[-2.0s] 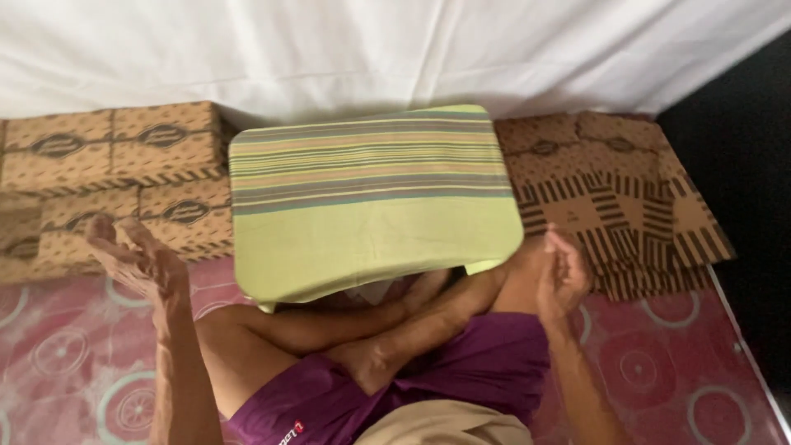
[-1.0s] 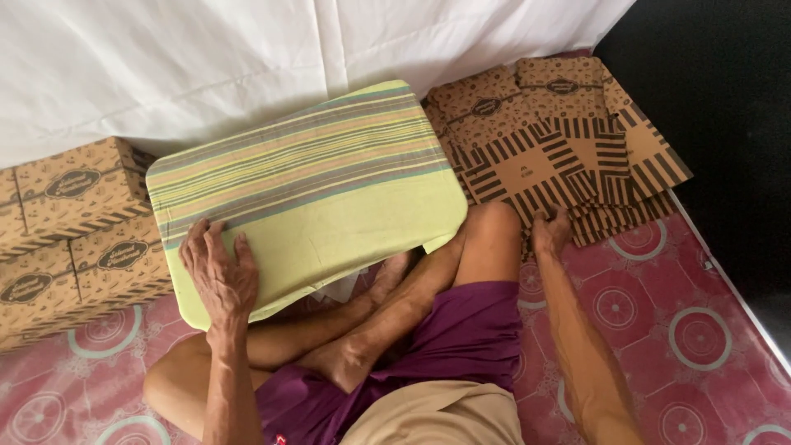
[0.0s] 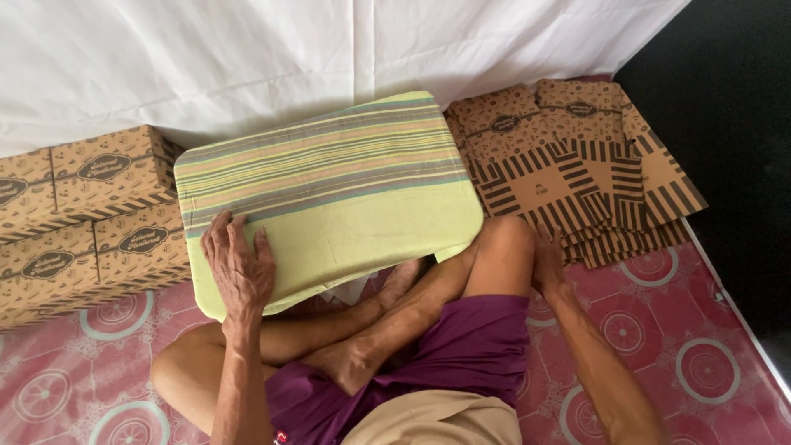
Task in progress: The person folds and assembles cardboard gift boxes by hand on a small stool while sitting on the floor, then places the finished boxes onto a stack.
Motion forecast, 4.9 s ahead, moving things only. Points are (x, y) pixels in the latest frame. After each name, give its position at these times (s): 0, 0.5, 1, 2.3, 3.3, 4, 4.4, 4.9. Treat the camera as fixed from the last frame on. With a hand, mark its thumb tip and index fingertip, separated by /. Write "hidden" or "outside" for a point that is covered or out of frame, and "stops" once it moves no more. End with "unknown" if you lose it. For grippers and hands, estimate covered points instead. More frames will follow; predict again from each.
printed cardboard gift box blank: (526, 162) (526, 162) (530, 159) (532, 107) (368, 197) (415, 172) (380, 197) (357, 204)
left hand: (260, 231)/(246, 217) (258, 227)/(243, 215) (258, 227)/(242, 215) (205, 238)/(222, 211) (191, 258)/(203, 252) (397, 322)/(399, 312) (356, 313)/(357, 313) (258, 288)/(250, 287)
right hand: (524, 251)/(520, 229) (544, 236)/(546, 246) (577, 205)/(583, 202) (736, 34)/(733, 25) (449, 144)/(460, 144) (494, 250)/(497, 243) (369, 314)/(369, 304) (284, 354)/(291, 358)

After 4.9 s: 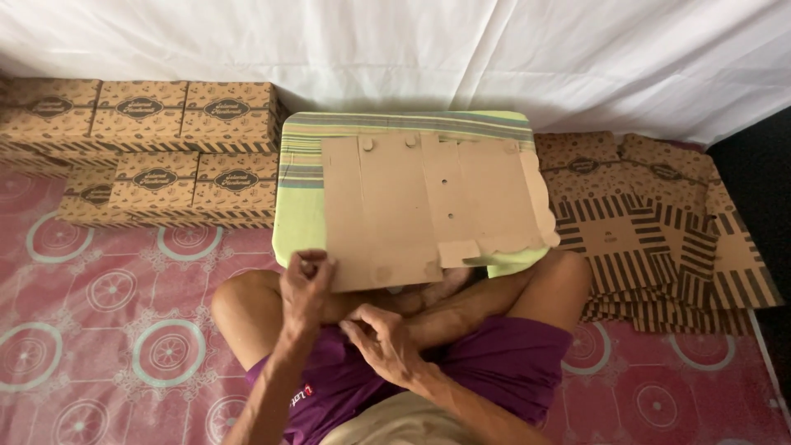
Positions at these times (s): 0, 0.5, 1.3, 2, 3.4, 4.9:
printed cardboard gift box blank: (430, 208) (409, 204) (427, 205) stops
left hand: (333, 258)/(323, 256) (299, 205)/(296, 203) (373, 182)/(367, 157) (365, 176)/(363, 152) (374, 186)/(373, 154) (401, 254)/(390, 208)
right hand: (344, 323)/(349, 329) (390, 251)/(395, 211) (388, 256)/(390, 206) (371, 221)/(373, 171) (378, 207)/(372, 169) (392, 194)/(395, 156)

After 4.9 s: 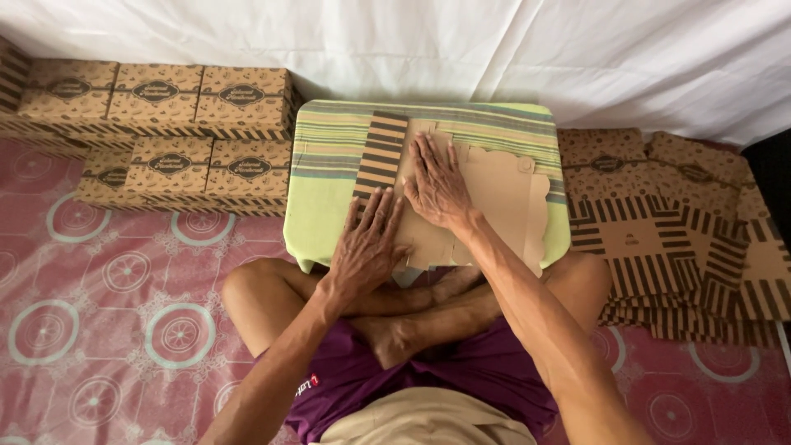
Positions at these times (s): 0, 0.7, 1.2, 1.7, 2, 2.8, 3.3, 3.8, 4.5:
printed cardboard gift box blank: (442, 198) (451, 195) (429, 191) (412, 184) (407, 181) (406, 186) stops
left hand: (413, 246)/(403, 198) (388, 194)/(348, 167) (382, 178)/(369, 181) (385, 177)/(365, 133) (418, 186)/(403, 141) (415, 198)/(409, 164) (378, 217)/(370, 183) (388, 142)/(372, 113) (369, 214)/(360, 183)
right hand: (405, 184)/(410, 144) (511, 206)/(529, 180) (510, 199)/(512, 182) (465, 182)/(465, 167) (466, 182)/(464, 170) (412, 171)/(408, 153) (387, 199)/(390, 153) (384, 237)/(388, 157) (382, 238)/(392, 156)

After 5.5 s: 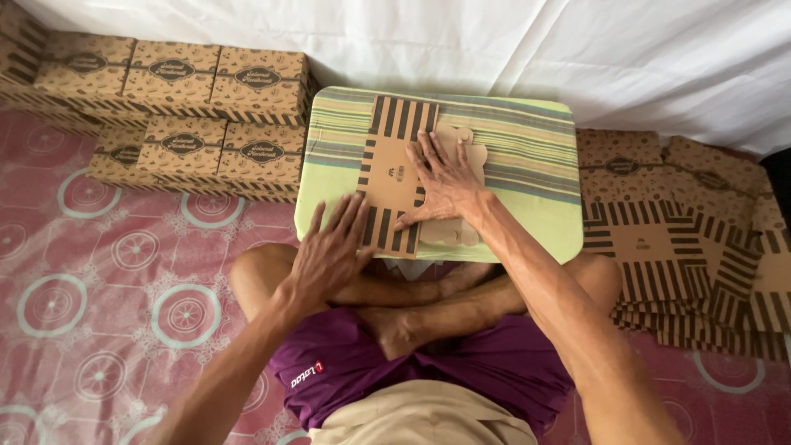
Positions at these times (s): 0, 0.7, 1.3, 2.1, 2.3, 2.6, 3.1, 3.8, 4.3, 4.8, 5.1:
left hand: (383, 247)/(369, 199) (408, 133)/(391, 97) (392, 200)/(393, 163) (411, 158)/(413, 124) (419, 145)/(422, 113) (440, 141)/(442, 109) (399, 164)/(393, 126) (410, 194)/(397, 161) (368, 186)/(357, 151) (429, 209)/(407, 167) (436, 202)/(433, 171)
right hand: (393, 228)/(408, 145) (391, 235)/(408, 150) (393, 236)/(409, 147) (404, 249)/(413, 168) (403, 262)/(412, 185) (403, 262)/(400, 192) (406, 229)/(406, 185) (418, 216)/(411, 179) (416, 217)/(411, 180) (454, 227)/(462, 190) (465, 222)/(485, 192)

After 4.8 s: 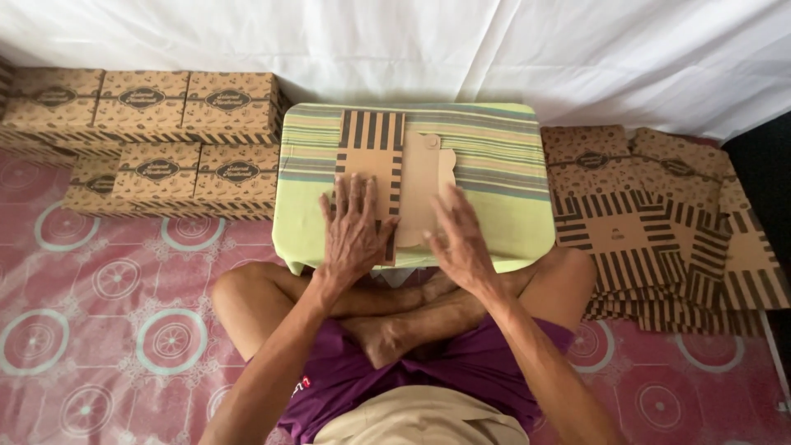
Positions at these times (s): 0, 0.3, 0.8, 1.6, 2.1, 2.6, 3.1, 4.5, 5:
left hand: (401, 218)/(376, 179) (407, 211)/(402, 181) (407, 210)/(404, 180) (427, 235)/(426, 194) (427, 233)/(426, 197) (427, 234)/(428, 196) (414, 222)/(409, 186) stops
right hand: (427, 234)/(431, 197) (437, 227)/(454, 197) (449, 221)/(439, 188) (428, 186)/(425, 151) (430, 191)/(424, 162) (433, 226)/(427, 197) (431, 183)/(452, 155) (431, 223)/(433, 203) (428, 180)/(428, 158)

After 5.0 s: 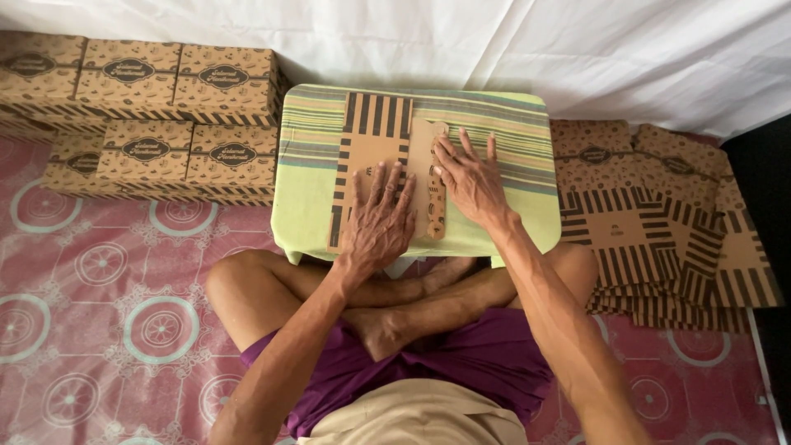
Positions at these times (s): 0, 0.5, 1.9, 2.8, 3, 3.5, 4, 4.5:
printed cardboard gift box blank: (391, 172) (392, 171) (391, 173) (397, 173) (400, 174) (355, 167) (375, 175) (368, 190)
left hand: (414, 212)/(415, 175) (415, 213)/(416, 176) (417, 204)/(407, 163) (396, 182)/(390, 152) (384, 176)/(380, 162) (295, 175)/(286, 159) (336, 212)/(302, 174) (354, 219)/(336, 191)
right hand: (434, 169)/(434, 146) (438, 212)/(436, 185) (431, 181)/(449, 147) (446, 188)/(452, 189) (457, 179)/(459, 179) (438, 172)/(447, 170) (450, 158)/(450, 158) (378, 210)/(357, 180)

